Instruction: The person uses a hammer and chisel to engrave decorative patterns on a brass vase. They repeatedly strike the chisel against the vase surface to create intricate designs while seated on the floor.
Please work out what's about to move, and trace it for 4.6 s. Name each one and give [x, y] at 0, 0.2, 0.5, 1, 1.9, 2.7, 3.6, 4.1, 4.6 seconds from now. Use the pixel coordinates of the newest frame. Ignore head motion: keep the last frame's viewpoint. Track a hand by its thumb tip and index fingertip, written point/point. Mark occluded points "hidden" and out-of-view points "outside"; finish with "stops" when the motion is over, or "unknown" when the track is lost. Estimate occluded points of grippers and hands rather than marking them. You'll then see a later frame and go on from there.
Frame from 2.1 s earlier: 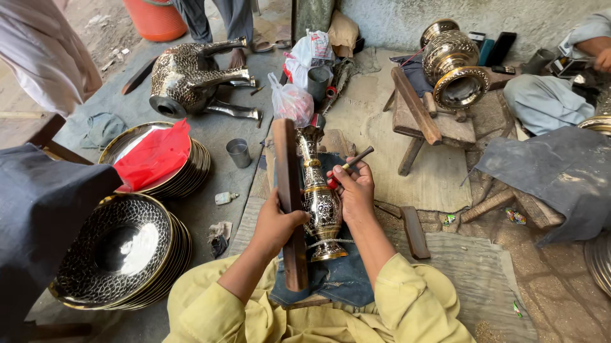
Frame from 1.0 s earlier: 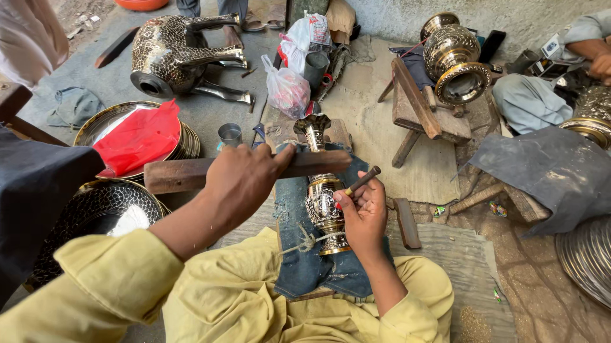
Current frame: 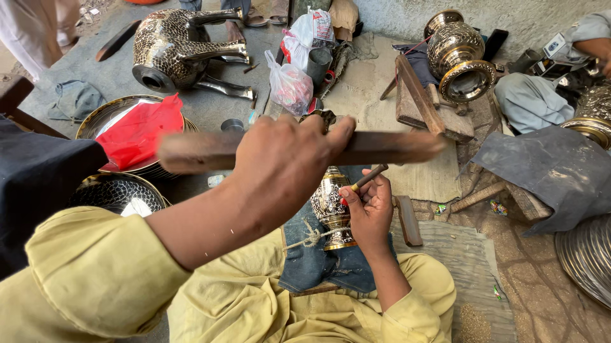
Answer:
long wooden striking stick: [301, 150] [301, 149] [282, 157] [296, 152] [246, 174] [271, 156] [281, 174] [322, 181] [274, 185]
small metal chisel with red and yellow band: [363, 182] [362, 181] [361, 182] [360, 179] [355, 175] [353, 172] [361, 192] stops
left hand: [316, 155]/[338, 123] [313, 153]/[336, 120] [308, 155]/[332, 121] [301, 156]/[323, 121] [265, 174]/[277, 159] [286, 151]/[309, 116] [313, 175]/[343, 134] [315, 186]/[346, 140] [313, 182]/[341, 139]
right hand: [345, 189]/[362, 171] [344, 189]/[361, 172] [344, 190]/[358, 172] [343, 190]/[355, 172] [341, 190]/[350, 166] [338, 187]/[350, 167] [343, 196]/[362, 183] [343, 197]/[357, 190] [343, 197]/[356, 188]

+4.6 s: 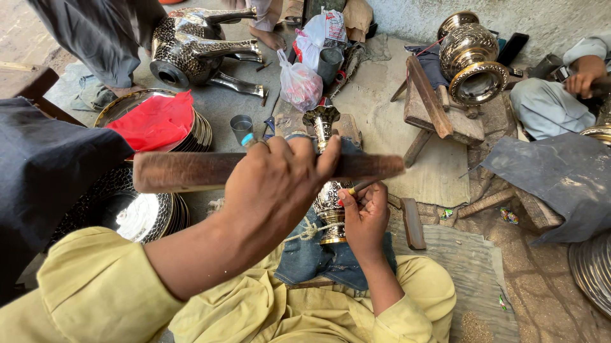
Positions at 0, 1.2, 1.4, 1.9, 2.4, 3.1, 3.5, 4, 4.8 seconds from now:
long wooden striking stick: [269, 170] [275, 164] [301, 154] [320, 131] [249, 193] [259, 328] [259, 328] [237, 275] [291, 196]
small metal chisel with red and yellow band: [359, 188] [357, 186] [357, 180] [355, 175] [394, 192] [411, 229] [368, 185] [340, 181] [339, 178]
left hand: [308, 171]/[337, 129] [298, 166]/[330, 125] [298, 160]/[331, 120] [297, 139]/[332, 99] [232, 203]/[254, 169] [341, 245]/[349, 227] [272, 257]/[267, 256] [253, 273]/[222, 247] [269, 216]/[278, 160]
right hand: [343, 192]/[356, 184] [342, 191]/[353, 180] [341, 189]/[353, 171] [337, 187]/[350, 168] [375, 193]/[393, 183] [397, 235]/[404, 218] [358, 202]/[358, 177] [341, 196]/[329, 174] [339, 194]/[330, 174]

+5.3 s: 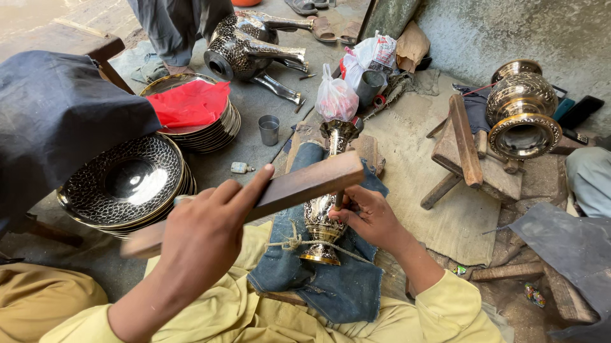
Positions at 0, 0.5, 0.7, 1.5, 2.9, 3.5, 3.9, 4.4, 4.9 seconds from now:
long wooden striking stick: [248, 205] [240, 209] [235, 214] [240, 260] [223, 180] [225, 176] [234, 176] [238, 183] [246, 183]
small metal chisel with red and yellow band: [339, 201] [338, 198] [338, 203] [327, 237] [344, 203] [345, 198] stops
left hand: [238, 217]/[267, 164] [240, 222]/[260, 165] [238, 226]/[257, 170] [236, 246]/[246, 215] [243, 181]/[276, 136] [245, 189]/[271, 138] [249, 192]/[276, 140] [244, 189]/[278, 147] [245, 197]/[267, 149]
right hand: [336, 213]/[335, 183] [336, 214]/[331, 198] [335, 215]/[331, 199] [335, 228]/[323, 225] [333, 215]/[338, 192] [334, 214]/[341, 188] [334, 214]/[340, 190] [333, 213]/[337, 191] [331, 215]/[335, 188]

